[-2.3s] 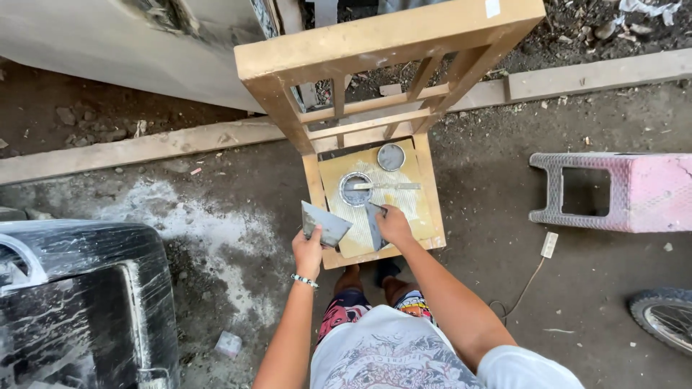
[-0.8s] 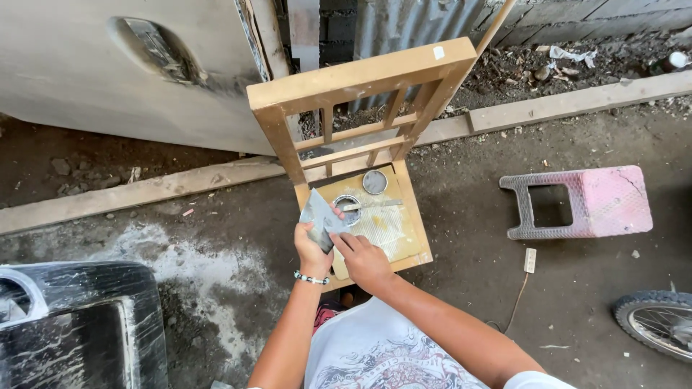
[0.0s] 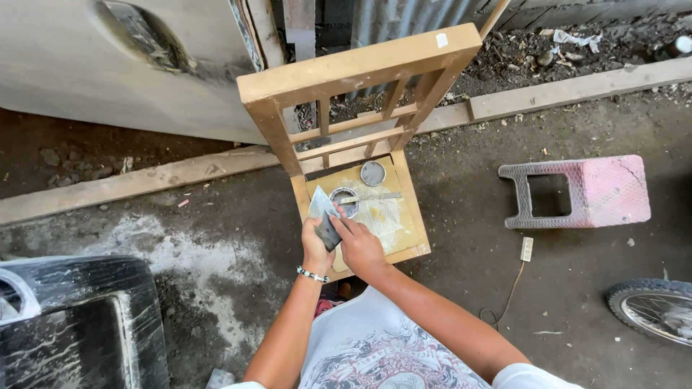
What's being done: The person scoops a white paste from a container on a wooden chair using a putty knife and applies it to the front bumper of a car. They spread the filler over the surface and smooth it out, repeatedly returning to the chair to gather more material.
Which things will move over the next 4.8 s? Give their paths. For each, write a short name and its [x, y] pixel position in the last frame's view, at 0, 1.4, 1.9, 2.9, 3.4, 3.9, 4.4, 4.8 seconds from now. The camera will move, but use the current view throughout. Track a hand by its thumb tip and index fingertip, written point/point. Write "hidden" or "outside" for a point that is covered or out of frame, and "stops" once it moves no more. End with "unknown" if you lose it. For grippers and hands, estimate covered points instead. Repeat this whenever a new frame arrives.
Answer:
left hand: [317, 219]/[335, 205] [317, 202]/[337, 193] [321, 207]/[335, 195] [321, 210]/[334, 199] [323, 211]/[333, 199] [321, 214]/[334, 204] [321, 220]/[328, 210] [316, 225]/[317, 218]
right hand: [346, 242]/[332, 217] [342, 234]/[330, 212] [341, 231]/[330, 207] [339, 228]/[330, 205] [339, 227]/[332, 205] [339, 226]/[331, 203] [346, 225]/[339, 202] [359, 213]/[360, 210]

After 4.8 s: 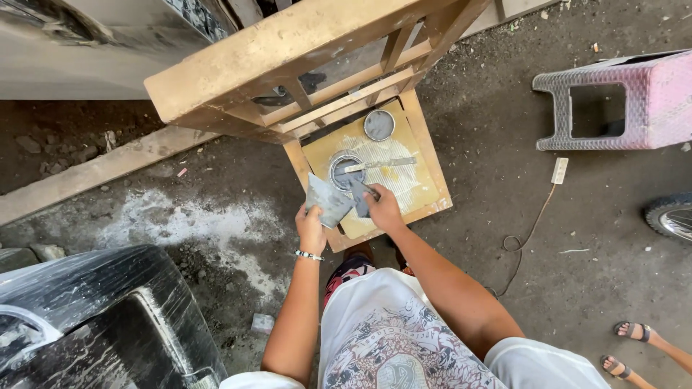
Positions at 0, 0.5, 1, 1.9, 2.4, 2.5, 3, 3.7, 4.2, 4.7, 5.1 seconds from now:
metal putty scraper blade: [327, 201] [320, 216] [323, 218] [323, 220] [355, 226] [372, 226] [349, 214] [384, 245] [414, 281] [389, 279] [403, 349]
metal putty scraper blade: [360, 198] [367, 190] [374, 202] [375, 203] [386, 199] [386, 194] [392, 218] [418, 224] [435, 259] [416, 265] [378, 317]
left hand: [319, 208]/[319, 200] [310, 223]/[310, 213] [313, 225]/[313, 214] [313, 227]/[309, 217] [346, 216]/[346, 213] [362, 217]/[358, 213] [334, 205]/[328, 204] [366, 235]/[366, 239] [397, 277]/[390, 268] [373, 292]/[367, 288] outside/[362, 336]
right hand: [365, 194]/[366, 189] [368, 181]/[372, 181] [375, 191]/[379, 187] [376, 191]/[377, 186] [389, 170]/[365, 190] [375, 182]/[359, 188] [389, 188]/[374, 208] [405, 207]/[382, 210] [389, 233]/[369, 222] [421, 287]/[398, 288] [419, 320]/[412, 318]

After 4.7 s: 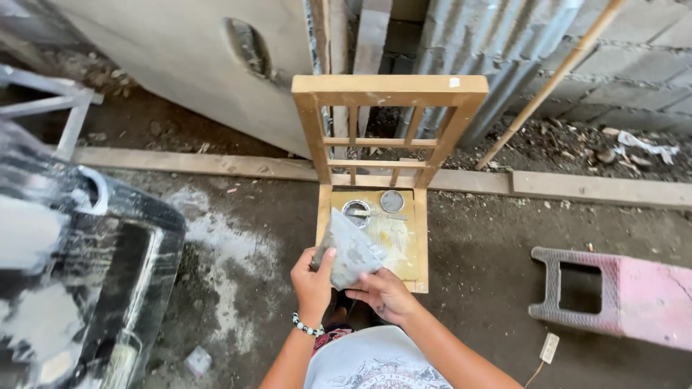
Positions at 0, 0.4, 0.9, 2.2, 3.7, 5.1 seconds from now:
metal putty scraper blade: [348, 251] [331, 302] [272, 374] outside outside outside
metal putty scraper blade: [373, 252] [325, 264] hidden hidden hidden outside
left hand: [332, 251]/[329, 251] [304, 323]/[306, 273] outside/[233, 347] outside outside outside
right hand: [369, 268]/[353, 266] [356, 295]/[352, 297] [302, 358]/[292, 361] [295, 379]/[296, 388] outside outside

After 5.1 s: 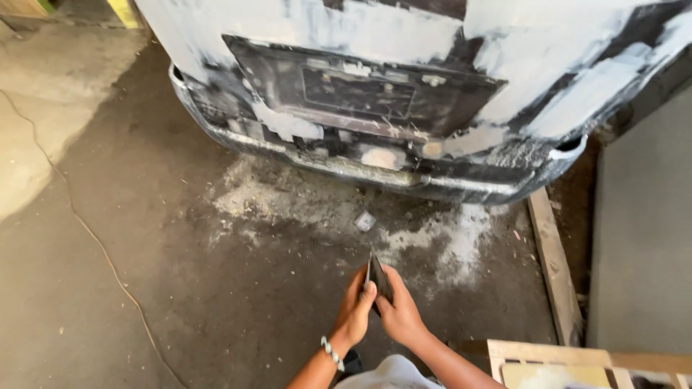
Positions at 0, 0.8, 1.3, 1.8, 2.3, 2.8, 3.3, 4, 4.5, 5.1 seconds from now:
metal putty scraper blade: [372, 279] [452, 307] [504, 361] [518, 333] [530, 340] [511, 340] [515, 349] [503, 347] [515, 344] [535, 351]
metal putty scraper blade: [381, 281] [497, 327] [571, 356] [587, 357] [568, 350] outside outside outside outside outside
left hand: [371, 282]/[372, 261] [451, 306]/[459, 310] [520, 354]/[526, 375] [513, 338]/[518, 349] [527, 349]/[532, 368] [524, 334]/[521, 355] [521, 331]/[517, 338] [507, 330]/[502, 329] [516, 325]/[512, 328] [535, 329]/[529, 331]
right hand: [374, 296]/[373, 270] [488, 340]/[495, 315] [571, 380]/[591, 358] [572, 381]/[596, 356] [566, 373]/[580, 350] outside outside outside outside outside

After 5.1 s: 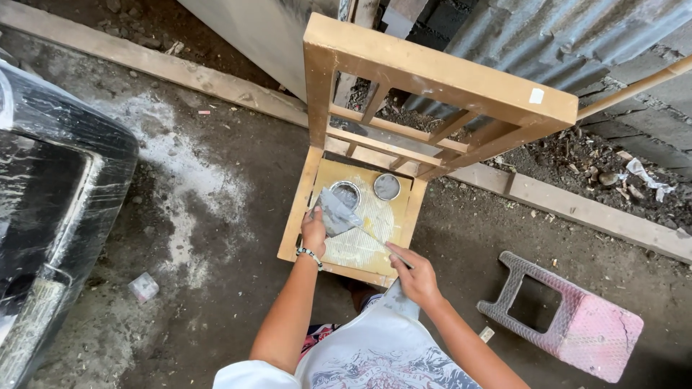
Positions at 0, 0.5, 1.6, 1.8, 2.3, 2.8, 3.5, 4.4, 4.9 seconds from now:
metal putty scraper blade: [337, 213] [335, 213] [277, 271] [229, 323] outside outside outside outside outside
metal putty scraper blade: [400, 301] [396, 269] [312, 249] [264, 305] outside outside outside outside outside
long narrow mixing knife: [385, 245] [385, 214] outside stops
left hand: [317, 207]/[320, 206] [317, 207]/[320, 206] [256, 269]/[258, 261] [200, 330]/[209, 316] outside outside outside outside outside
right hand: [392, 258]/[388, 243] [396, 223]/[394, 216] [328, 247]/[316, 237] [275, 311]/[265, 294] outside outside outside outside outside

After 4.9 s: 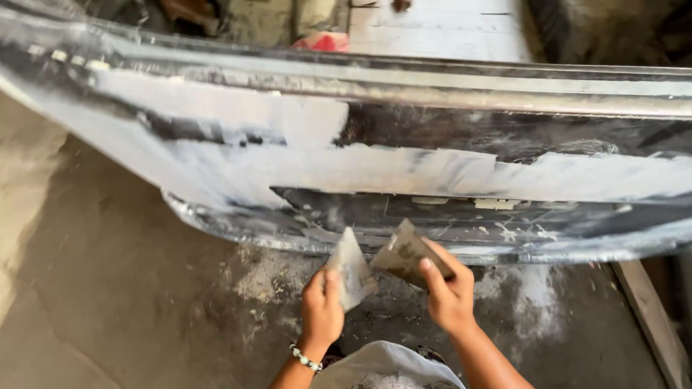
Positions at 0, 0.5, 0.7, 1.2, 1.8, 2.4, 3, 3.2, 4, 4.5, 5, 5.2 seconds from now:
metal putty scraper blade: [350, 271] [330, 259] [331, 264] [299, 299] [242, 242] [244, 211] [258, 206] [264, 208] [253, 199] [235, 215] [245, 225] [242, 221]
metal putty scraper blade: [408, 256] [394, 309] [365, 319] [332, 337] [272, 298] [216, 227] [237, 217] [238, 220] [291, 247] [354, 203] [362, 195] [369, 185]
left hand: [333, 274]/[339, 268] [309, 248]/[325, 248] [315, 265]/[328, 263] [285, 282]/[295, 288] [226, 234]/[248, 225] [226, 211]/[250, 205] [239, 205]/[264, 197] [245, 206]/[268, 203] [233, 190]/[256, 193] [225, 194]/[242, 202] [236, 201]/[255, 205] [233, 199]/[253, 202]
right hand: [425, 257]/[420, 236] [411, 319]/[407, 302] [375, 329]/[382, 315] [328, 359]/[346, 342] [259, 316]/[281, 298] [206, 248]/[217, 222] [226, 245]/[236, 216] [226, 245]/[240, 217] [276, 266]/[304, 246] [348, 218]/[369, 200] [357, 208]/[379, 190] [363, 196]/[385, 179]

